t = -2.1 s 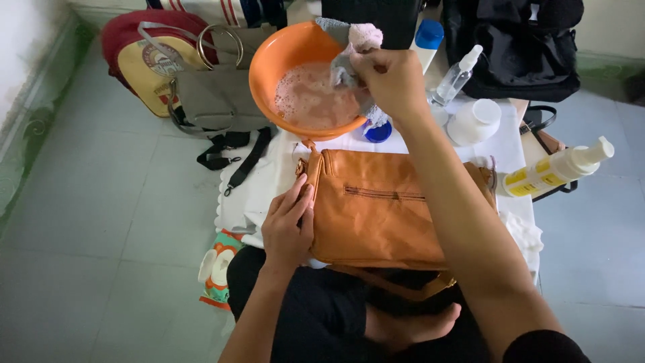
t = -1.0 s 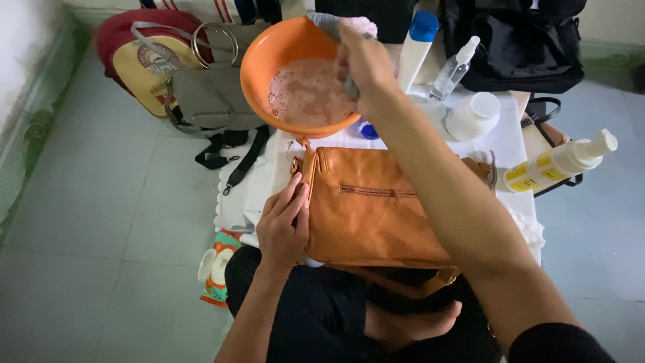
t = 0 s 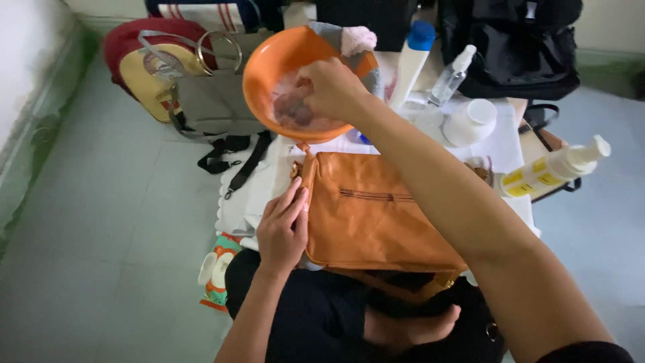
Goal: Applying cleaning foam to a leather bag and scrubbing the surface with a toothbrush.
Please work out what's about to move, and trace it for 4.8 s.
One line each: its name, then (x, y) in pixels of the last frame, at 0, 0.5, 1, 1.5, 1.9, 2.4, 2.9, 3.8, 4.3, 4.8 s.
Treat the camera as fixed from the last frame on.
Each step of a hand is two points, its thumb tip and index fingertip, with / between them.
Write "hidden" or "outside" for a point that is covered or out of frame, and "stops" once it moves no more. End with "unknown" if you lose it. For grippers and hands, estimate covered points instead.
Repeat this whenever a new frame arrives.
tan leather bag: (385, 214) (361, 206) (390, 217) stops
yellow and white foam pump bottle: (549, 170) (549, 170) (556, 171) (562, 171) (609, 245) (523, 269) (505, 260) (499, 263) stops
small gray cloth: (292, 106) (279, 99) (299, 117) stops
right hand: (314, 95)/(300, 92) (280, 83)/(294, 91) (512, 130)/(553, 100) (530, 168)/(613, 145) (558, 241)/outside (502, 287)/(497, 218) (482, 274)/(479, 216) (480, 279)/(469, 214) (482, 277)/(469, 218) (479, 272)/(479, 220)

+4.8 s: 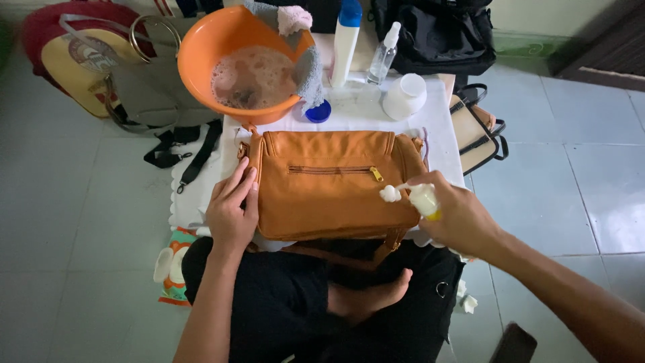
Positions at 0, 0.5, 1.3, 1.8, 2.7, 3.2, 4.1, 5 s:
yellow and white foam pump bottle: (432, 212) (415, 160) (355, 147) (362, 151) (316, 199) (319, 178) (464, 112) (463, 114)
right hand: (417, 227)/(414, 180) (408, 181)/(384, 132) (350, 168)/(323, 111) (354, 169)/(319, 128) (322, 205)/(282, 189) (313, 190)/(279, 138) (432, 124)/(473, 107) (427, 211)/(443, 208)

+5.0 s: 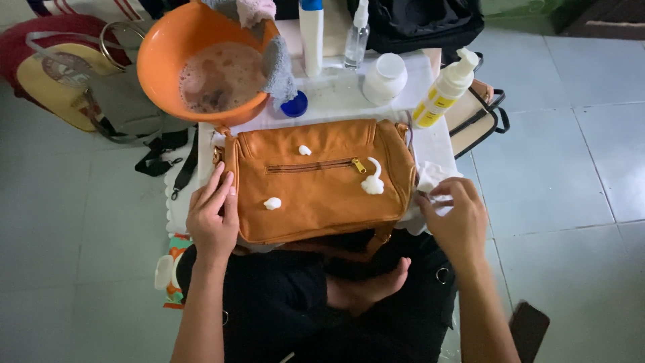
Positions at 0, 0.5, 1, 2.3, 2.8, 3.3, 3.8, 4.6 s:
purple and white toothbrush: (413, 161) (417, 153) (423, 158) (453, 201) (406, 217) (400, 231) (384, 245) (391, 237)
right hand: (417, 198)/(434, 194) (421, 186)/(434, 163) (437, 193)/(430, 169) (449, 235)/(449, 221) (424, 241)/(419, 220) (421, 252)/(413, 231) (401, 267)/(395, 246) (401, 266)/(406, 241)

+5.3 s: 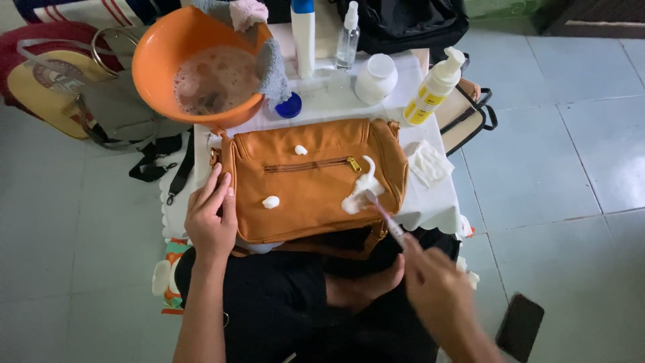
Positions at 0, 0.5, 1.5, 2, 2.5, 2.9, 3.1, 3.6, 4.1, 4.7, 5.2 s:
purple and white toothbrush: (393, 226) (384, 228) (388, 230) (396, 216) (407, 220) (401, 211) (374, 233) (385, 225) (390, 219) (396, 203) (358, 226)
right hand: (408, 259)/(405, 237) (398, 256)/(396, 233) (405, 258)/(398, 239) (424, 238)/(413, 222) (438, 243)/(422, 228) (425, 237)/(413, 221) (398, 263)/(386, 242) (398, 257)/(394, 230) (401, 251)/(401, 225) (406, 238)/(406, 216) (372, 255)/(363, 251)

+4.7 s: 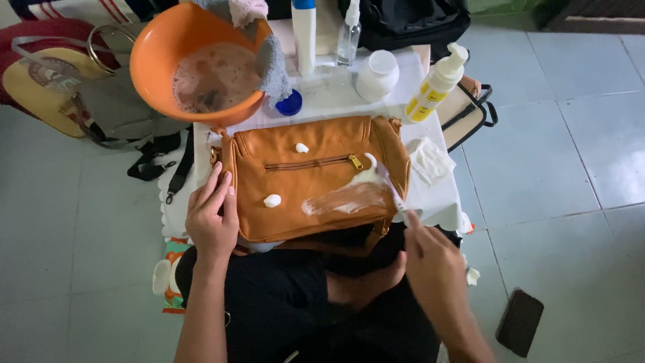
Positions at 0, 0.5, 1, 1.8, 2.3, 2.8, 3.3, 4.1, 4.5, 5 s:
purple and white toothbrush: (398, 201) (360, 224) (370, 204) (398, 193) (353, 219) (361, 207) stops
left hand: (229, 188)/(229, 173) (227, 187)/(228, 174) (227, 187)/(227, 174) (229, 186)/(230, 173) (227, 186)/(228, 172) (229, 188)/(229, 174) (340, 150)/(364, 152) (350, 154)/(360, 149) (353, 139)/(348, 149) (349, 145)/(343, 161)
right hand: (408, 236)/(408, 213) (375, 253)/(365, 249) (388, 230)/(380, 208) (410, 214)/(407, 218) (376, 240)/(376, 248) (378, 232)/(373, 213) (383, 230)/(375, 211) stops

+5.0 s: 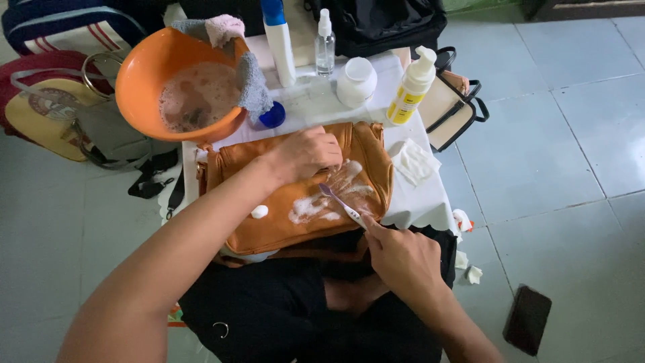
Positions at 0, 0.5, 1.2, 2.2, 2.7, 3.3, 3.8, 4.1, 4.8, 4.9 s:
purple and white toothbrush: (350, 211) (348, 212) (347, 214) (359, 204) (369, 209) (390, 204) (388, 180) (396, 195) (383, 165) (380, 165)
left hand: (333, 153)/(327, 169) (310, 154)/(323, 166) (293, 166)/(292, 180) (208, 210)/(182, 199) (217, 194)/(188, 183) stops
right hand: (372, 234)/(362, 216) (373, 234)/(363, 217) (371, 237)/(363, 216) (372, 235)/(370, 212) (389, 230)/(382, 216) (420, 206)/(402, 202) (411, 187)/(396, 181) (427, 191)/(406, 187) (404, 177)/(395, 166) (399, 178)/(391, 168)

